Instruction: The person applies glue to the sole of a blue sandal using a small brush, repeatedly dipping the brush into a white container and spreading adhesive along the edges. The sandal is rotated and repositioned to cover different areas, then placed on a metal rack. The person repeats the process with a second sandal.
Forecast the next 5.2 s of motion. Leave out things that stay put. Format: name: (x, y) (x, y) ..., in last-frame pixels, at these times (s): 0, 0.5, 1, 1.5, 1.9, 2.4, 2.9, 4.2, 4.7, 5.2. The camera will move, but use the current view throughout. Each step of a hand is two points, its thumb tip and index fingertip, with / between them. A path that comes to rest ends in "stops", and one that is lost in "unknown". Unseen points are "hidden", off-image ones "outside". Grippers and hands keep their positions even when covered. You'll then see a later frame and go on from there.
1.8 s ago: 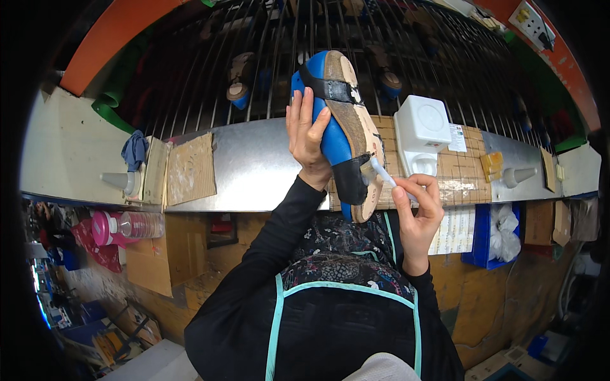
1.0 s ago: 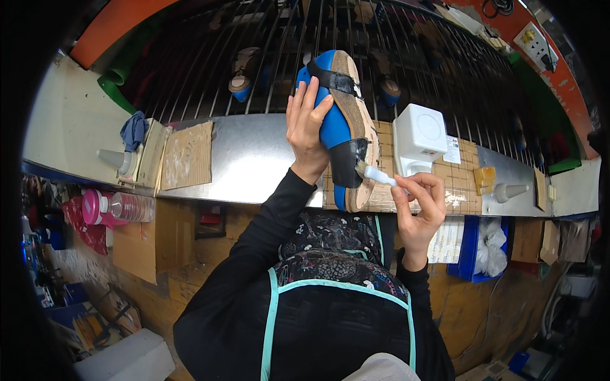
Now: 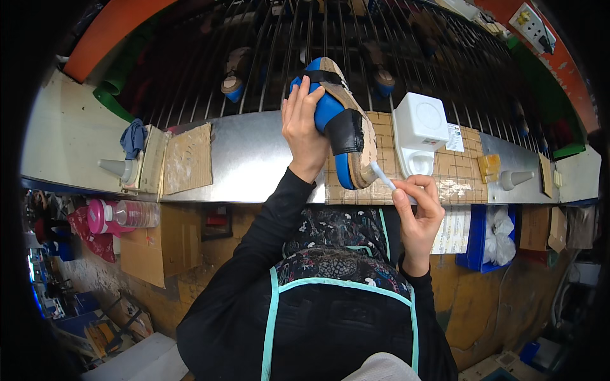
blue sandal with black straps: (340, 122) (338, 121) (351, 124) (354, 124) (360, 135) (368, 163) (372, 171) (363, 184) (310, 151) (309, 149)
small white glue brush: (383, 176) (384, 160) (387, 155) (385, 132) (387, 130) (392, 134) (395, 140) (391, 166) (430, 174) (429, 182)
left hand: (339, 111)/(323, 87) (335, 111)/(322, 87) (344, 119)/(333, 95) (342, 149)/(345, 104) (345, 182)/(357, 152) (352, 213)/(370, 181) (353, 221)/(370, 191) (349, 226)/(376, 203) (244, 132)/(343, 116) (267, 125)/(330, 129)
right hand: (394, 191)/(395, 180) (396, 176)/(401, 164) (397, 168)/(400, 155) (395, 144)/(398, 131) (399, 141)/(401, 128) (404, 146)/(406, 134) (407, 150)/(409, 138) (401, 168)/(404, 157) (438, 183)/(440, 180) (438, 184)/(437, 187)

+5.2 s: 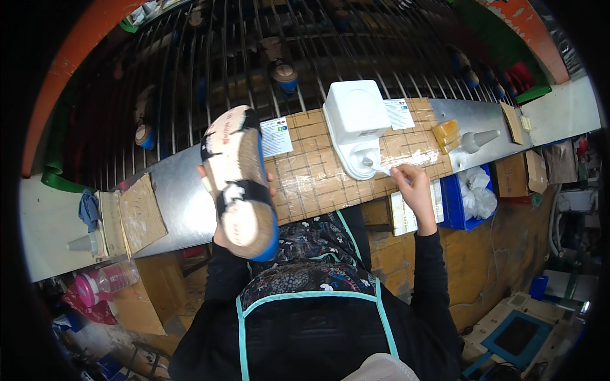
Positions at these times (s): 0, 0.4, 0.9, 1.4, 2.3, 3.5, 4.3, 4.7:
blue sandal with black straps: (238, 179) (304, 176) (301, 183) (297, 184) (298, 196) (286, 191) (287, 181) (280, 173)
small white glue brush: (381, 169) (356, 158) (325, 150) (327, 153) (336, 170) (313, 166) (319, 178) (316, 190)
left hand: (190, 169)/(255, 150) (274, 157)/(307, 155) (288, 182)/(297, 162) (282, 184)/(297, 164) (285, 171)/(307, 174) (263, 166)/(288, 172) (265, 156)/(290, 161) (255, 145)/(282, 147)
right hand: (392, 169)/(392, 172) (369, 167)/(373, 159) (342, 164)/(345, 151) (344, 159)/(348, 145) (354, 174)/(358, 163) (332, 180)/(336, 169) (333, 187)/(336, 176) (330, 198)/(334, 187)

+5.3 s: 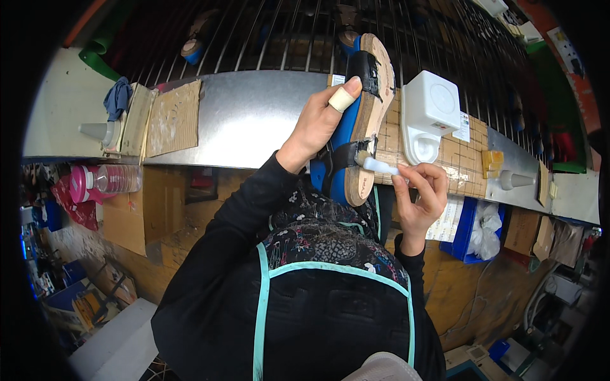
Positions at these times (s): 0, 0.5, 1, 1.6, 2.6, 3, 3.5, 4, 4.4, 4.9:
blue sandal with black straps: (357, 119) (360, 120) (361, 124) (348, 122) (351, 118) (357, 125) (361, 145) (351, 195) (348, 201) (345, 208)
small white glue brush: (381, 167) (382, 177) (401, 144) (382, 179) (383, 171) (390, 171) (386, 167) (355, 171) (352, 188) (353, 199)
left hand: (353, 79)/(364, 99) (354, 80)/(363, 101) (349, 81)/(366, 97) (338, 77)/(351, 96) (347, 73)/(354, 93) (362, 68)/(374, 90) (367, 104)/(385, 119) (361, 177)/(375, 198) (357, 181)/(371, 206) (359, 177)/(377, 214)
right hand: (391, 177)/(401, 166) (398, 179)/(407, 170) (406, 159)/(411, 149) (392, 195)/(394, 188) (394, 184)/(400, 172) (401, 182)/(408, 170) (401, 175)/(405, 160) (377, 173)/(374, 158) (372, 185)/(368, 173) (371, 194)/(367, 180)

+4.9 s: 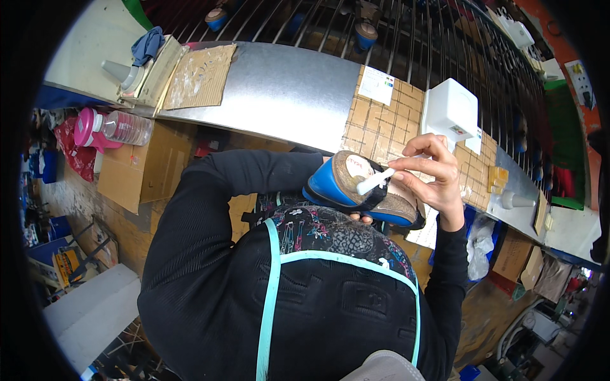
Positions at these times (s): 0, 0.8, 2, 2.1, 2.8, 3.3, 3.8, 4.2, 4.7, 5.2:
blue sandal with black straps: (362, 190) (375, 93) (377, 109) (377, 110) (379, 103) (380, 99) (391, 111) (351, 110) (357, 124) (396, 142)
small white glue brush: (376, 180) (380, 162) (393, 139) (392, 140) (390, 146) (392, 155) (432, 93) (440, 159) (440, 162) (449, 125)
left hand: (382, 162)/(392, 202) (363, 46)/(394, 65) (380, 77)/(378, 97) (380, 76)/(378, 97) (382, 68)/(381, 91) (382, 64)/(382, 88) (375, 79)/(396, 91) (326, 74)/(362, 88) (327, 83)/(367, 105) (387, 102)/(403, 118)
right hand: (393, 178)/(393, 163) (398, 175)/(404, 164) (405, 153)/(413, 145) (403, 154)/(411, 146) (401, 159)/(407, 149) (402, 166)/(409, 157) (440, 115)/(447, 109) (442, 168)/(447, 165) (449, 174)/(450, 175) (460, 146)/(464, 141)

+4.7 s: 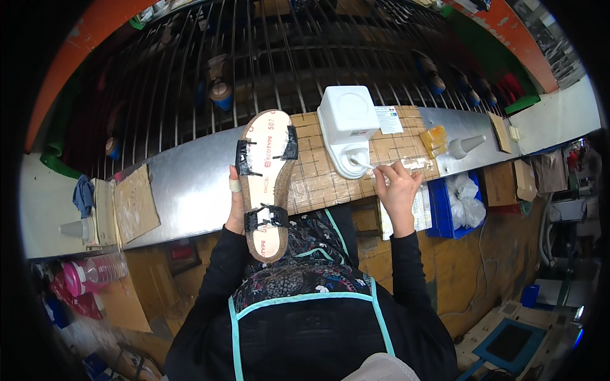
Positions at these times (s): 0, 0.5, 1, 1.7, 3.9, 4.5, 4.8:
blue sandal with black straps: (267, 183) (301, 184) (294, 173) (318, 141) (406, 49) hidden hidden
small white glue brush: (364, 165) (338, 140) (335, 131) (415, 175) (423, 49) (374, 59) (368, 64)
blue sandal with black straps: (431, 76) (431, 76) (431, 76) (431, 76) (431, 76) (355, 63) (349, 62)
left hand: (220, 166)/(268, 158) (265, 162)/(302, 153) (256, 144)/(300, 141) (256, 121)/(301, 112) (197, 206)/(174, 200) (200, 201)/(178, 198) (208, 200)/(183, 196)
right hand: (378, 171)/(380, 170) (360, 152)/(362, 143) (354, 146)/(359, 134) (351, 203)/(382, 178) (412, 42)/(409, 43) (357, 82)/(372, 68) (345, 87)/(367, 73)

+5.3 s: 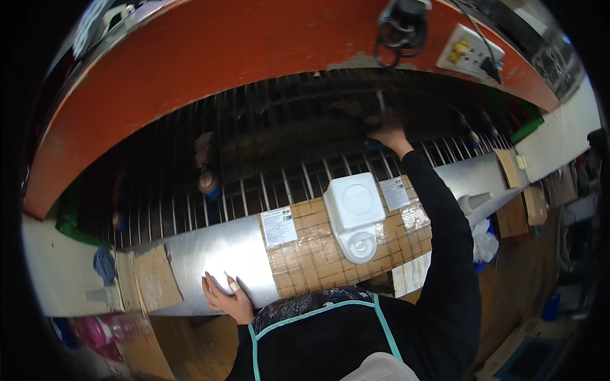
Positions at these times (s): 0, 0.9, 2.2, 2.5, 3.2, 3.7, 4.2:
small white glue brush: (381, 102) (468, 129) (483, 112) (509, 201) (379, 248) (370, 241) (375, 246)
blue sandal with black straps: (467, 131) (465, 129) (466, 138) (452, 189) (252, 293) (190, 280) (191, 280)
blue sandal with black straps: (364, 122) (360, 135) stops
left hand: (228, 279)/(205, 273) (207, 277)/(186, 272) (231, 272)/(221, 263) (305, 253)/(315, 232) (243, 324)/(219, 260) (209, 296)/(171, 249) (188, 252)/(156, 253)
right hand: (369, 135)/(376, 108) (452, 138)/(466, 140) (462, 126)/(480, 124) (483, 190)/(503, 188) (391, 258)/(393, 255) (382, 248)/(385, 247) (387, 248)/(390, 250)

